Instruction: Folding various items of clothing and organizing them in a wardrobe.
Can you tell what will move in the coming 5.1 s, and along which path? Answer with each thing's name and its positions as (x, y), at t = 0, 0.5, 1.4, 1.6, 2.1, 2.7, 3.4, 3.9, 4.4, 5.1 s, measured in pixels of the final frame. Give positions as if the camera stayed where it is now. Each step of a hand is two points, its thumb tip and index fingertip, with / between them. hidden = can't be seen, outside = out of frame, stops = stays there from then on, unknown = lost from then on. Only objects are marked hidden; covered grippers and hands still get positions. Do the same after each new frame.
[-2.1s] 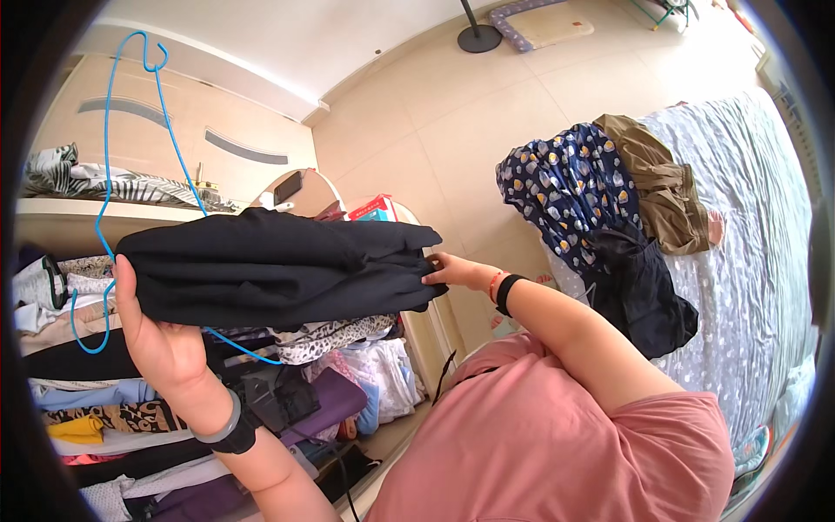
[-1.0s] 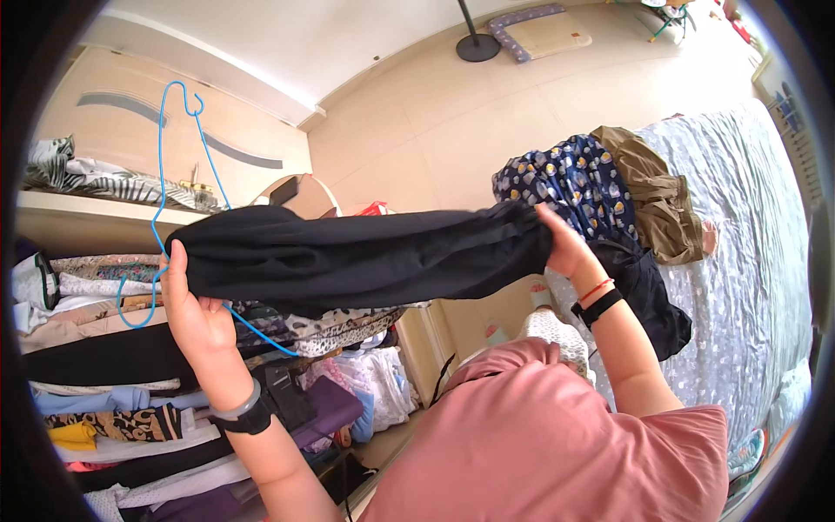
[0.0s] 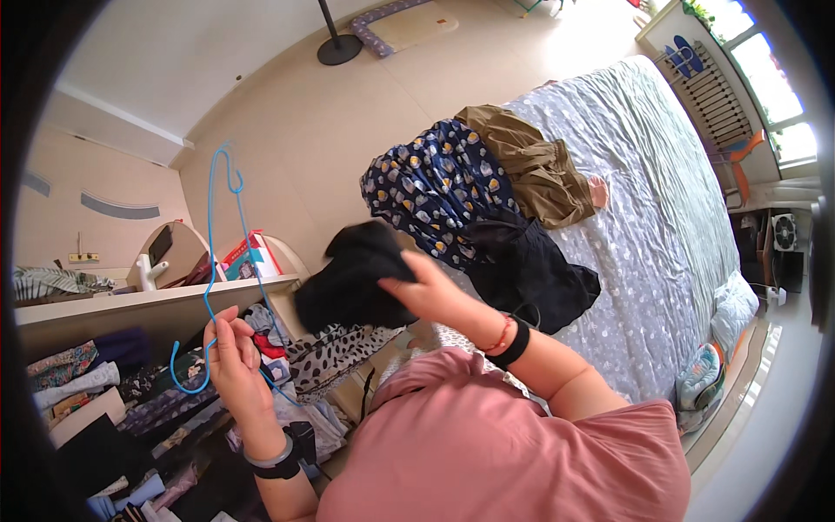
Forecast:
blue wire hanger: (232, 287) (260, 298) (320, 280) (308, 280) (266, 285) (290, 318) (372, 232) (464, 205) (438, 194) (438, 194)
black cuffed trousers: (355, 281) (570, 147) (520, 207) stops
leopard-print scarf: (333, 355) (341, 335) (379, 310) (377, 315) (343, 333) (297, 267) (529, 202) (595, 230) (511, 206) (387, 320)
left hand: (215, 324)/(231, 311) (241, 313)/(259, 300) (295, 259)/(313, 256) (287, 272)/(304, 268) (233, 287)/(251, 280) (264, 329)/(275, 323) (362, 254)/(371, 255) (482, 198)/(478, 196) (451, 207)/(481, 205) (381, 294)/(394, 288)
right hand: (374, 280)/(369, 266) (622, 141)/(615, 130) (377, 342)/(373, 325) (372, 324)/(374, 317) (366, 327)/(359, 317) (322, 209)/(297, 210) (582, 176)/(544, 161) (660, 221)/(638, 190) (561, 224)/(543, 196) (405, 341)/(389, 324)

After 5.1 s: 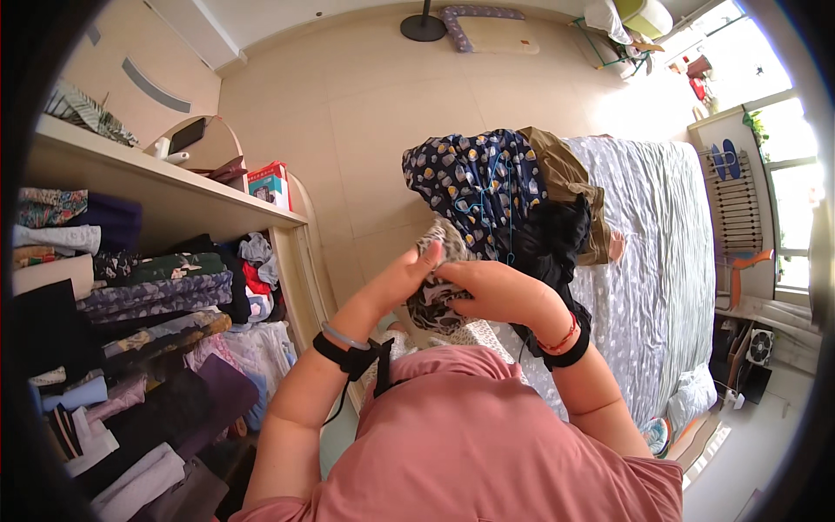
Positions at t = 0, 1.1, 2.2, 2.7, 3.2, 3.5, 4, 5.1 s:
leopard-print scarf: (438, 281) (416, 287) (452, 269) (473, 246) (476, 246) (472, 242) (411, 253) (420, 247)
left hand: (444, 254)/(446, 256) (375, 277)/(410, 265) (408, 311)/(427, 270) (407, 304)/(415, 279) (392, 297)/(402, 287) (379, 291)/(390, 277) (386, 288)/(396, 268) (352, 253)/(361, 240)
right hand: (455, 306)/(445, 285) (434, 281)/(426, 241) (514, 211)/(512, 198) (580, 193)/(571, 183) (597, 195)/(588, 178) (589, 199)/(583, 178) (468, 238)/(460, 219) (460, 249)/(456, 250)

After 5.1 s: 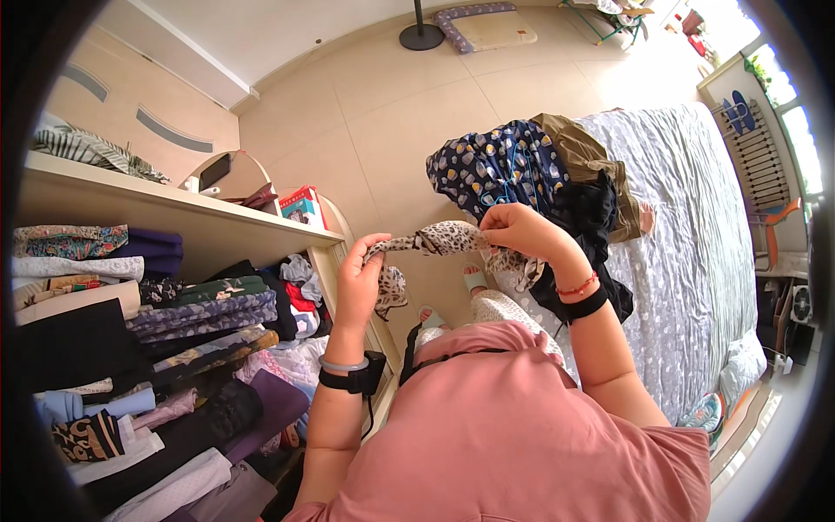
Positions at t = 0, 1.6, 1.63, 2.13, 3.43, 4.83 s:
blue wire hanger: (517, 183) (517, 183) (517, 183) (517, 183) (520, 196) (417, 218)
leopard-print scarf: (446, 239) (440, 237) (440, 237) (448, 256) (418, 223) (395, 235)
left hand: (382, 253)/(390, 239) (432, 249)/(429, 228) (432, 247)/(429, 227) (428, 247)/(435, 228) (410, 238)/(409, 229) (360, 249)/(352, 222)
right hand: (484, 236)/(482, 238) (451, 225)/(445, 218) (448, 234)/(442, 226) (469, 252)/(458, 227) (520, 253)/(524, 252) (490, 223)/(484, 223)

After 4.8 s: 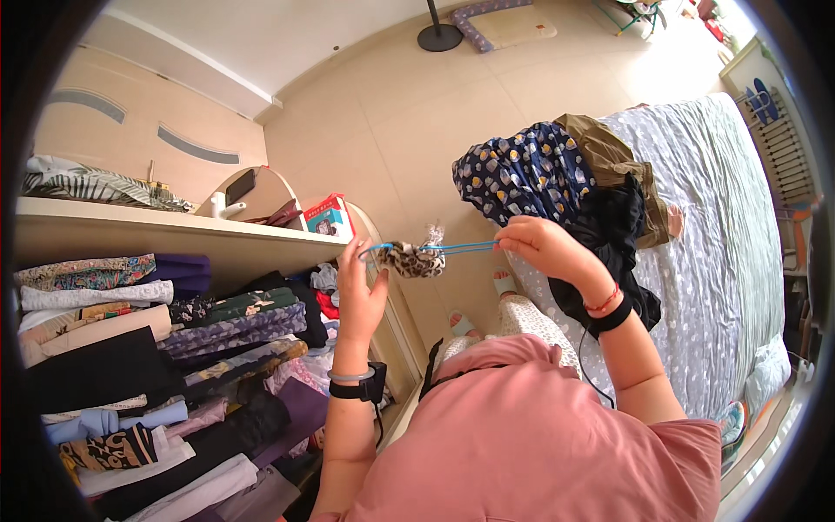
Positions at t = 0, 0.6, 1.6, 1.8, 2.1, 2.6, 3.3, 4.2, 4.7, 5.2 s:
blue wire hanger: (431, 247) (440, 215) (445, 191) (455, 191) (468, 185) (477, 187) (479, 181) (487, 168) (499, 168) (447, 188)
leopard-print scarf: (412, 258) (424, 238) (419, 227) (431, 222) (445, 215) (452, 217) (453, 213) (459, 203) (467, 203) (432, 226)
khaki shorts: (616, 159) (616, 159) (616, 159) (616, 159) (616, 159) (616, 159) (616, 159) (619, 143) (596, 177) (598, 154)
black silky garment: (626, 294) (626, 294) (626, 294) (606, 292) (611, 301) (603, 292) stops
left hand: (381, 270)/(370, 245) (376, 275)/(380, 269) (388, 267)/(398, 273) (400, 262)/(408, 266) (412, 254)/(418, 259) (423, 257)/(427, 261) (424, 252)/(429, 256) (438, 237)/(439, 240) (443, 238)/(444, 243) (398, 274)/(399, 265)
right hand: (506, 246)/(502, 244) (474, 235)/(491, 193) (573, 249)/(576, 232) (591, 268)/(589, 269) (590, 302)/(600, 302) (601, 261)/(605, 255) (619, 234)/(616, 232) (628, 182)/(631, 186) (618, 218)/(643, 206) (629, 145)/(632, 142)

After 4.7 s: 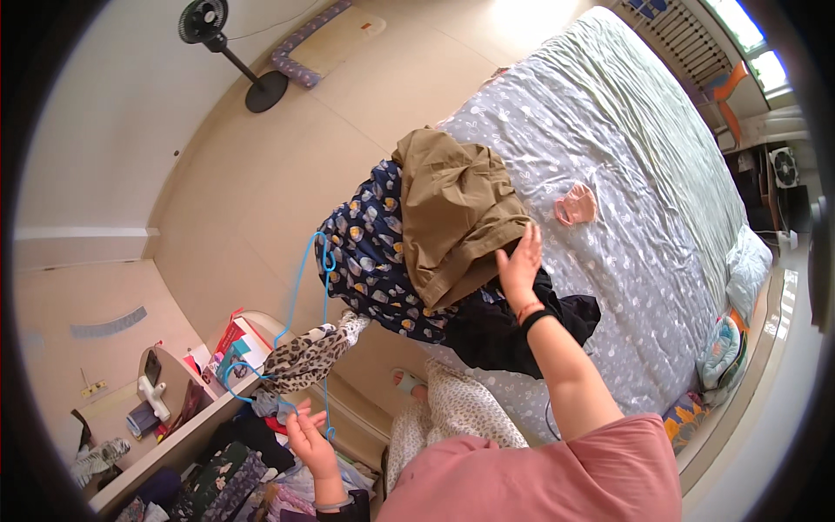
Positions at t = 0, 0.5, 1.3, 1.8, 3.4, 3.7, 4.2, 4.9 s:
blue wire hanger: (300, 350) (269, 398) (138, 468) (106, 477) hidden hidden (117, 497) (128, 486)
leopard-print scarf: (309, 358) (285, 408) (155, 471) (111, 475) hidden hidden (114, 492) (141, 484)
khaki shorts: (457, 219) (438, 214) (188, 333) (165, 388) (150, 363) (150, 364) (223, 394) (270, 348)
left hand: (300, 415)/(307, 411) (283, 463)/(281, 450) (199, 483)/(191, 477) (155, 492)/(149, 493) unknown
right hand: (504, 250)/(531, 224) (471, 194)/(475, 185) unknown

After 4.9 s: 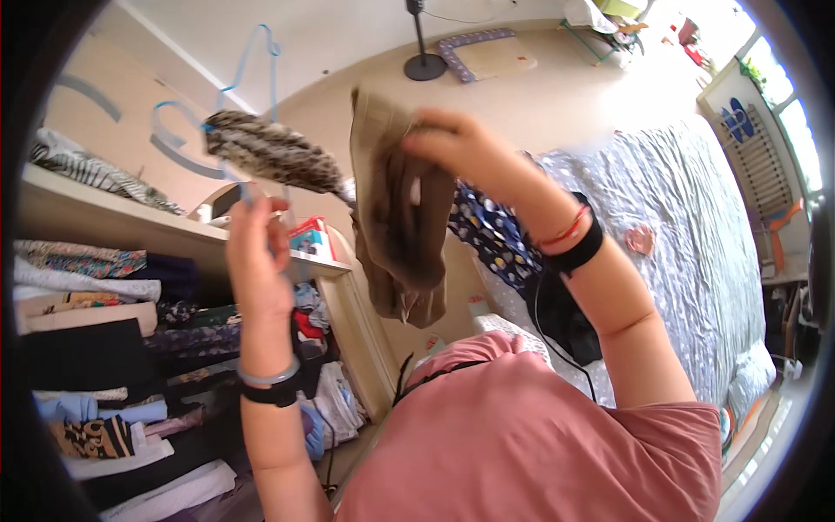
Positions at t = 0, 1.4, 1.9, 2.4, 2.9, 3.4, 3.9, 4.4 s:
blue wire hanger: (254, 144) (409, 253) (416, 237) (333, 317) (159, 421) hidden hidden hidden
leopard-print scarf: (277, 153) (431, 263) (427, 247) (336, 322) (178, 440) (47, 362) (35, 207) hidden
khaki shorts: (402, 209) (514, 226) (514, 226) hidden hidden hidden hidden hidden
left hand: (259, 197)/(274, 204) (384, 304)/(384, 314) (395, 307)/(391, 318) (312, 380)/(307, 386) (163, 470)/(162, 476) unknown
right hand: (408, 141)/(402, 137) (529, 280)/(527, 278) (503, 249)/(507, 228) (381, 234)/(373, 236) (194, 288)/(193, 298) (82, 139)/(93, 147) unknown

